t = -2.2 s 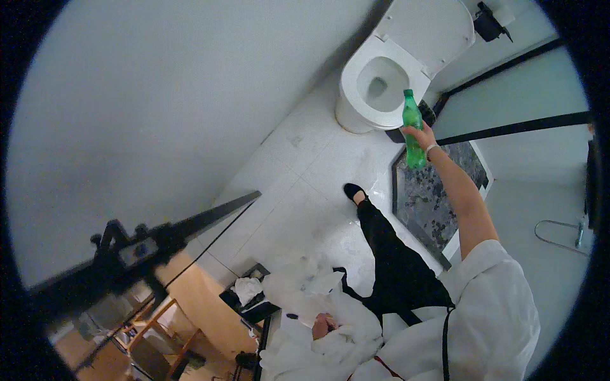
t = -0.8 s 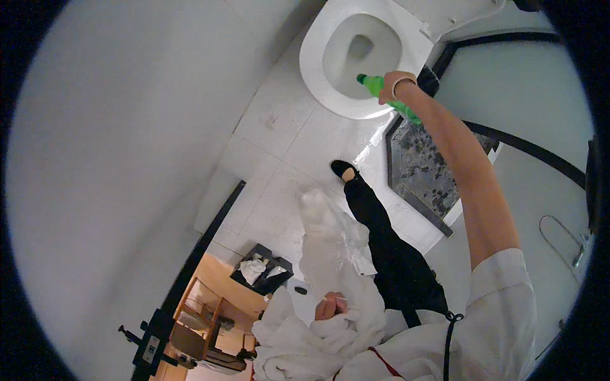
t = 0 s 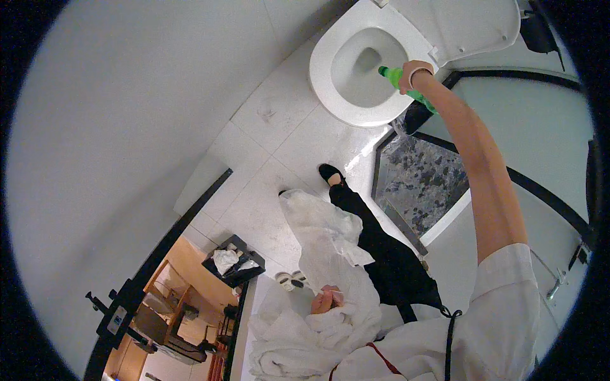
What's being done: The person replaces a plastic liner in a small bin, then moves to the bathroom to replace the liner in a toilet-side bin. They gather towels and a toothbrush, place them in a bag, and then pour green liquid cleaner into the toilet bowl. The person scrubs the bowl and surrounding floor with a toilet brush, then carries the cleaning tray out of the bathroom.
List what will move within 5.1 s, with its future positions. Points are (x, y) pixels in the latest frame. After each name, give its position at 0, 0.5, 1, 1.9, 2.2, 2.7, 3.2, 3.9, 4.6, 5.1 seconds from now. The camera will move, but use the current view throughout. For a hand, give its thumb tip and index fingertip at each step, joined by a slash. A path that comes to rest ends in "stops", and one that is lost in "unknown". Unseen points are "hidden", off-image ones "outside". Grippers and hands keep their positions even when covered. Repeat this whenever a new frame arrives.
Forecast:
green plastic bottle: (408, 87) (400, 91) (380, 93) (390, 101) (402, 108) (309, 180) (222, 254) (214, 258) stops
white toilet brush: hidden hidden hidden hidden hidden (237, 258) (237, 258) (237, 258) (250, 263) (319, 183)
bundle of white towels: (301, 340) (303, 338) (301, 333) (303, 334) (308, 344) (308, 349) (301, 354) (300, 337) (291, 349) (253, 344)
translucent plastic bag: (326, 238) (335, 237) (333, 230) (336, 230) (321, 239) (278, 286) (271, 307) (278, 274) (267, 300) (274, 296)
white toothbrush with dark head: (309, 289) (311, 287) (313, 282) (317, 281) (316, 289) (293, 302) (287, 323) (291, 305) (284, 323) (253, 313)
left hand: (324, 292)/(333, 299) (327, 290)/(336, 297) (330, 285)/(338, 293) (331, 286)/(340, 290) (332, 288)/(342, 297) (299, 307)/(313, 310) (284, 323)/(291, 323) (291, 306)/(294, 307) (289, 328)/(293, 327) (264, 314)/(271, 318)
right hand: (406, 92)/(411, 81) (401, 103)/(399, 88) (382, 99)/(385, 86) (384, 104)/(393, 92) (392, 109)/(401, 103) (310, 188)/(301, 171) (227, 256)/(214, 258) (241, 260)/(240, 261) (260, 259)/(262, 255) (341, 208)/(346, 196)

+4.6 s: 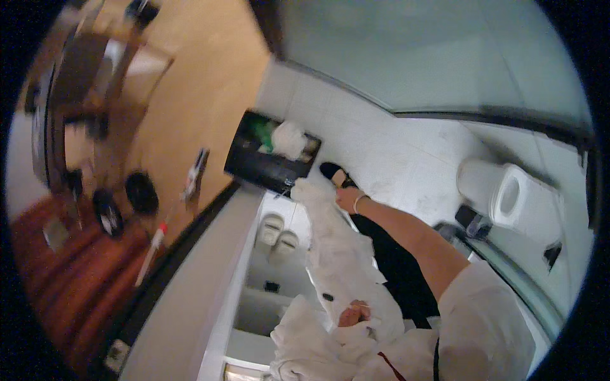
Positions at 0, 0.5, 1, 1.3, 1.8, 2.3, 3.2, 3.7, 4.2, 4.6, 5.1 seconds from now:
white toilet brush: (319, 194) (482, 212) (494, 198) (496, 189) (495, 214) (490, 210) (516, 214) (486, 212) (480, 225) (492, 204) (483, 196)
bundle of white towels: (315, 348) (332, 319) (488, 236) (533, 217) (552, 177) (545, 149) (548, 156) (540, 202) (539, 198) (518, 166) (520, 161)
translucent plastic bag: (341, 257) (405, 260) (461, 219) (491, 225) (508, 194) (504, 172) (503, 186) (499, 214) (490, 222) (463, 198) (479, 191)
white toothbrush with dark head: (340, 304) (374, 264) (466, 229) (503, 218) (519, 193) (515, 173) (514, 181) (508, 211) (501, 210) (475, 192) (486, 190)
left hand: (352, 315)/(361, 315) (383, 276)/(377, 287) (467, 247)/(465, 251) (505, 233)/(504, 243) (522, 205)/(521, 214) (519, 184)/(518, 191) (518, 191)/(516, 197) (507, 224)/(505, 230) (501, 222)/(499, 229) (475, 208)/(473, 213) (488, 202)/(485, 210)
right hand: (340, 204)/(341, 202) (472, 237)/(473, 233) (488, 204)/(486, 204) (492, 198)/(488, 196) (493, 222)/(489, 220) (486, 217)/(482, 217) (508, 217)/(508, 218) (473, 229)/(480, 222) (470, 238)/(471, 238) (477, 212)/(481, 216) (469, 213)/(472, 213)

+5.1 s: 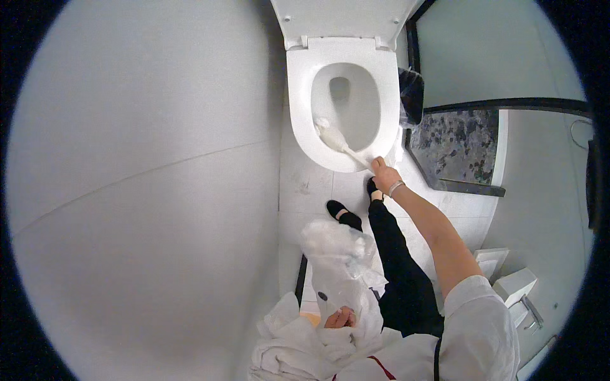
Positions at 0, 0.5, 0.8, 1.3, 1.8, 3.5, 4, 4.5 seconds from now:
white toilet brush: (345, 149) (342, 133) (358, 86) outside outside (369, 96) (375, 118) (349, 103)
white toilet seat: (344, 109) (349, 109) (351, 77) (346, 14) outside (374, 14) stops
bundle of white towels: (295, 350) (296, 349) (292, 339) (317, 347) (338, 352) (331, 358) (328, 357) (332, 362)
translucent plastic bag: (339, 265) (360, 265) (350, 260) (343, 252) (385, 242) (360, 238) (364, 241) (370, 244)
white toothbrush with dark head: (333, 304) (334, 303) (329, 294) (343, 284) (362, 277) (356, 286) (356, 285) hidden
left hand: (342, 315)/(350, 318) (344, 310)/(352, 319) (340, 301)/(349, 309) (359, 289)/(369, 301) (380, 285)/(390, 294) (373, 292)/(382, 299) (372, 291)/(383, 298) (368, 300)/(378, 303)
right hand: (375, 180)/(374, 163) (381, 175)/(377, 147) (415, 124)/(418, 88) (418, 13)/(429, 3) outside (382, 122)/(381, 109) (391, 135)/(384, 121) (359, 119)/(358, 110)

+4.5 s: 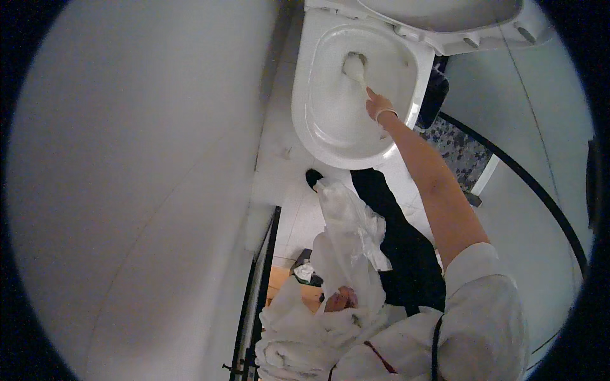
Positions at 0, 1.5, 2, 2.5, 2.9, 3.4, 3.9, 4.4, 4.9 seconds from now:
white toilet brush: (362, 81) (350, 145) (323, 115) (408, 163) (354, 189) (369, 195) (388, 184) (368, 146) (369, 94)
bundle of white towels: (300, 345) (302, 342) (285, 336) (266, 331) (263, 333) (265, 331) (262, 329) (263, 331) (285, 332)
translucent plastic bag: (349, 238) (344, 249) (338, 249) (321, 258) (315, 253) (323, 256) (315, 253) (317, 255) (327, 236)
white toothbrush with dark head: hidden (331, 286) (322, 282) (308, 286) (304, 286) (308, 286) (305, 285) (302, 286) (315, 281)
left hand: (338, 292)/(346, 297) (340, 295)/(350, 301) (335, 291)/(340, 296) (317, 295)/(320, 305) (314, 296)/(316, 304) (317, 295)/(318, 303) (314, 295)/(316, 304) (313, 295)/(315, 306) (328, 294)/(334, 293)
right hand: (368, 102)/(369, 90) (368, 172)/(364, 157) (343, 160)/(344, 137) (407, 204)/(415, 186) (362, 231)/(369, 213) (368, 234)/(375, 217) (389, 221)/(395, 206) (387, 177)/(383, 156) (371, 122)/(372, 110)

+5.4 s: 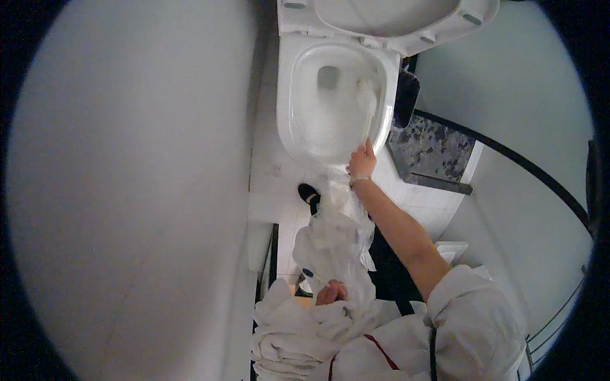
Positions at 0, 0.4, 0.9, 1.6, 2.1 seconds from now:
white toilet brush: (368, 118) (361, 88) (363, 142) (356, 116) (376, 94)
bundle of white towels: (297, 338) (300, 338) (303, 331) (307, 336) (316, 345)
white toothbrush with dark head: (319, 280) (320, 279) (330, 272) (328, 278) (333, 283)
left hand: (332, 285)/(340, 293) (335, 283)/(340, 292) (344, 279)/(351, 289) (342, 285)/(349, 292) (345, 286)/(356, 293)
right hand: (360, 144)/(365, 134) (353, 121)/(357, 112) (392, 166)/(374, 147) (371, 142)/(371, 129) (382, 115)/(382, 106)

